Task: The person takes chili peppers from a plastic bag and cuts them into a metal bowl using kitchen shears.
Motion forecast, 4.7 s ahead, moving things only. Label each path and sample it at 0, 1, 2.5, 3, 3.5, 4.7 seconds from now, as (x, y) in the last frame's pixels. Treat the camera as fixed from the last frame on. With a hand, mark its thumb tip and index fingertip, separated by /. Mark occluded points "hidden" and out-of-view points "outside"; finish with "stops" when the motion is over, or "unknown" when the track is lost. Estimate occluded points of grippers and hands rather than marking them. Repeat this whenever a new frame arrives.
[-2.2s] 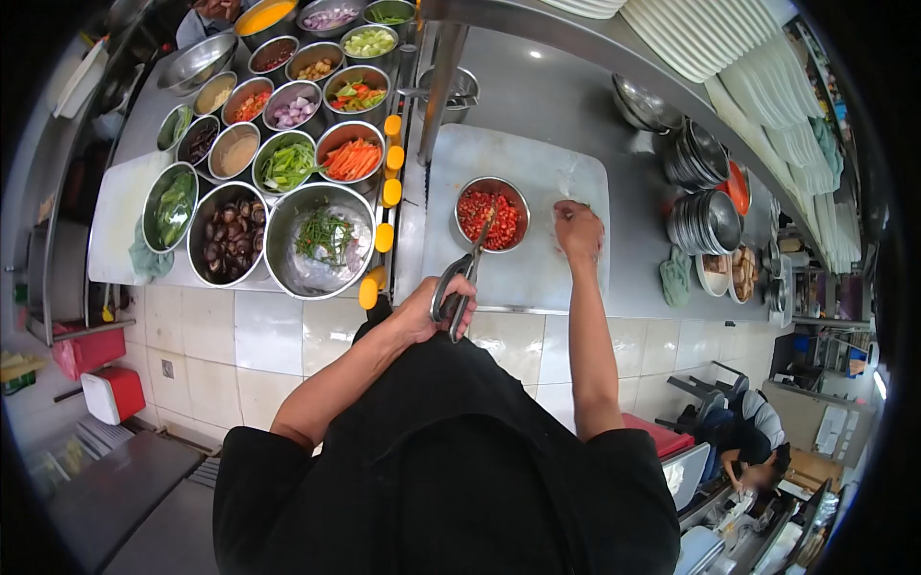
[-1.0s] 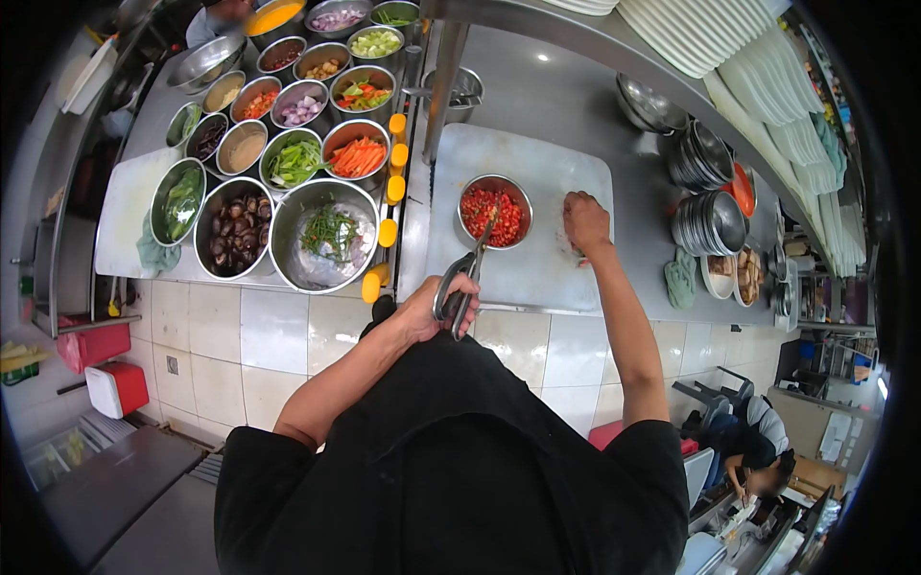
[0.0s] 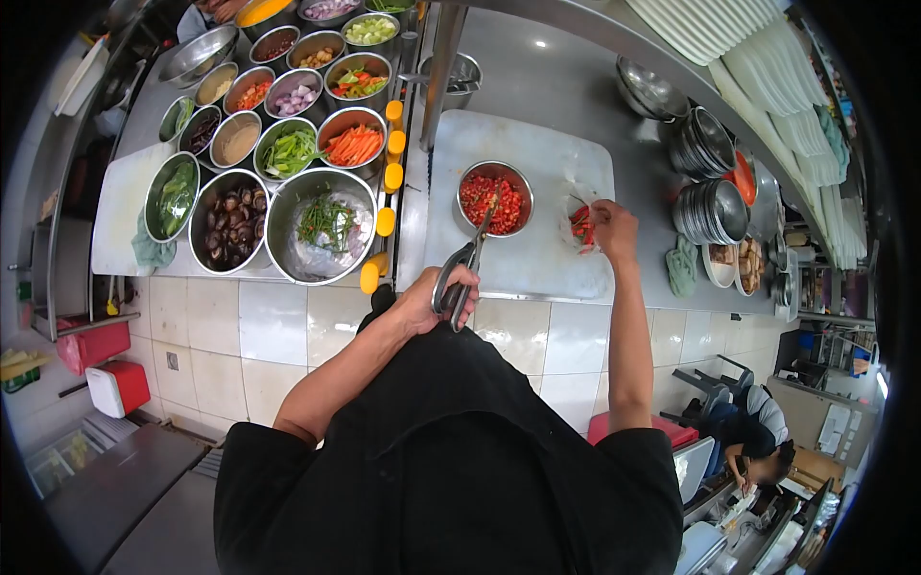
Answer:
red chili pepper: hidden (602, 238) hidden (511, 214) stops
right hand: (599, 211)/(597, 203) (612, 244)/(611, 244) unknown

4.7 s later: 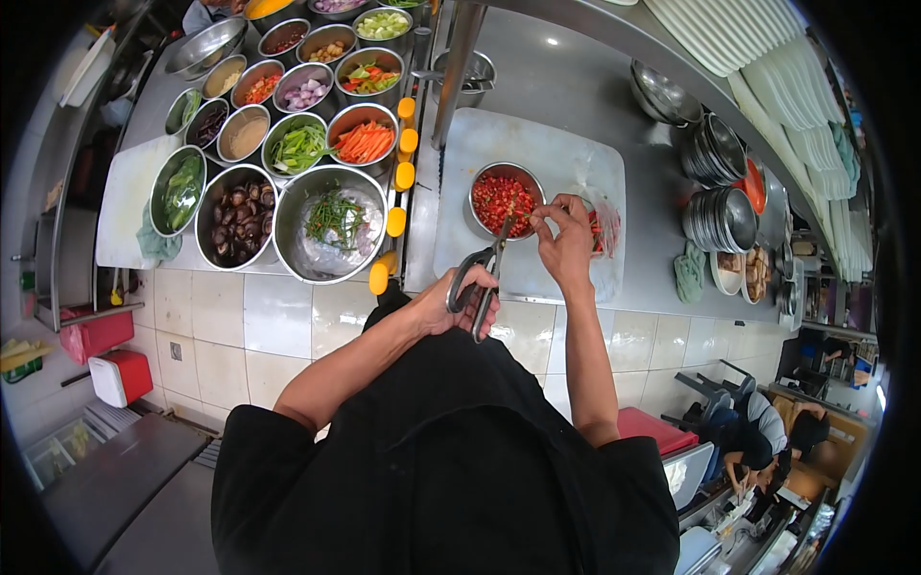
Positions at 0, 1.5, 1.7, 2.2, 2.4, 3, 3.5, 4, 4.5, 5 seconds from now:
kitchen shears: (494, 253) (487, 251) (486, 249) (472, 261) (479, 249) (486, 248) (484, 246) (487, 241) stops
red chili pepper: hidden hidden hidden hidden hidden hidden (596, 210) (599, 227) (541, 209) (533, 209)
left hand: (492, 276)/(494, 306) (489, 275)/(489, 288) (487, 273)/(487, 289) (487, 270)/(489, 288) (482, 272)/(483, 290) (486, 272)/(486, 286) (484, 269)/(486, 283) (486, 266)/(487, 280) (492, 267)/(496, 296) (489, 269)/(495, 297)
right hand: (538, 222)/(540, 214) (535, 217)/(536, 213) (539, 209)/(539, 204) (395, 173)/(393, 154) (454, 159)/(454, 137) (586, 223)/(582, 220) (608, 203)/(609, 199) (615, 236)/(616, 238) (561, 211)/(563, 207) (553, 211)/(556, 205)

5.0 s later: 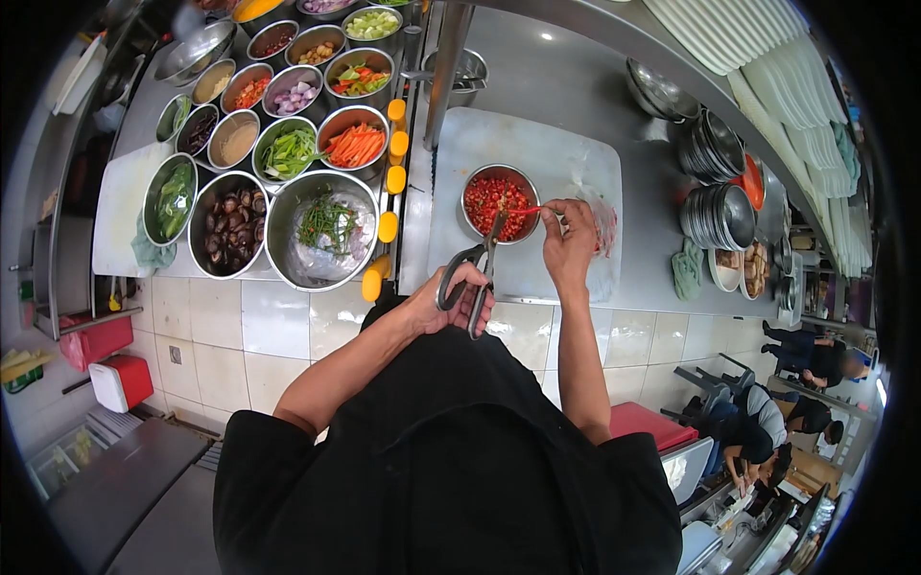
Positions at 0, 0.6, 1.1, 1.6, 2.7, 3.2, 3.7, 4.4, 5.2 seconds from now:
right hand: (547, 213)/(550, 207) (536, 218)/(539, 213) (529, 219)/(533, 215) (525, 219)/(529, 217) (520, 220)/(523, 217) (521, 221)/(522, 215) (487, 183)/(491, 184) (540, 211)/(547, 198) (578, 218)/(581, 206)

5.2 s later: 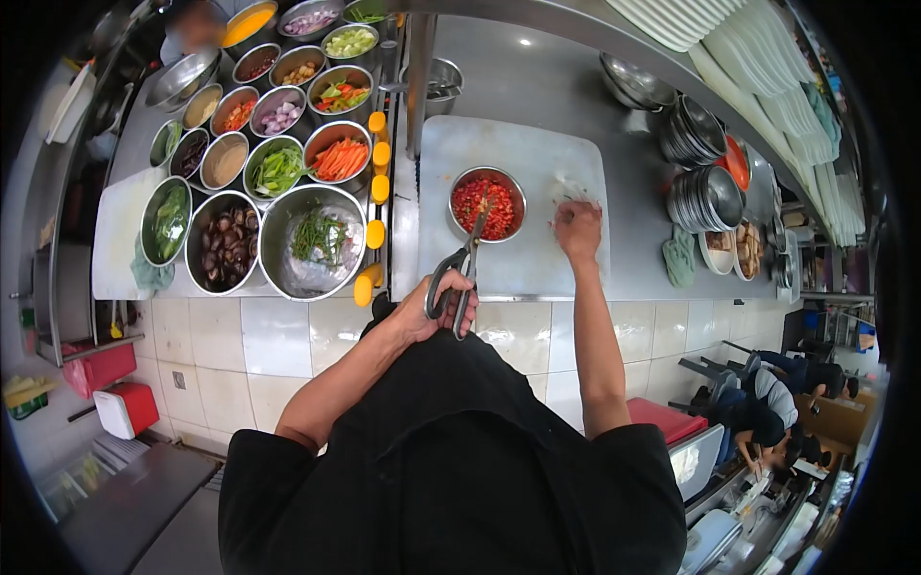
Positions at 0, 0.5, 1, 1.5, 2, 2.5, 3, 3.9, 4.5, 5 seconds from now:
red chili pepper: hidden hidden hidden hidden (583, 223) (534, 210) (506, 217) stops
right hand: (562, 213)/(564, 201) (577, 209)/(573, 199) (574, 203)/(571, 187) (581, 222)/(580, 216) (594, 232)/(595, 230) (551, 223)/(552, 219) (527, 227)/(527, 223) (522, 223)/(521, 220) stops

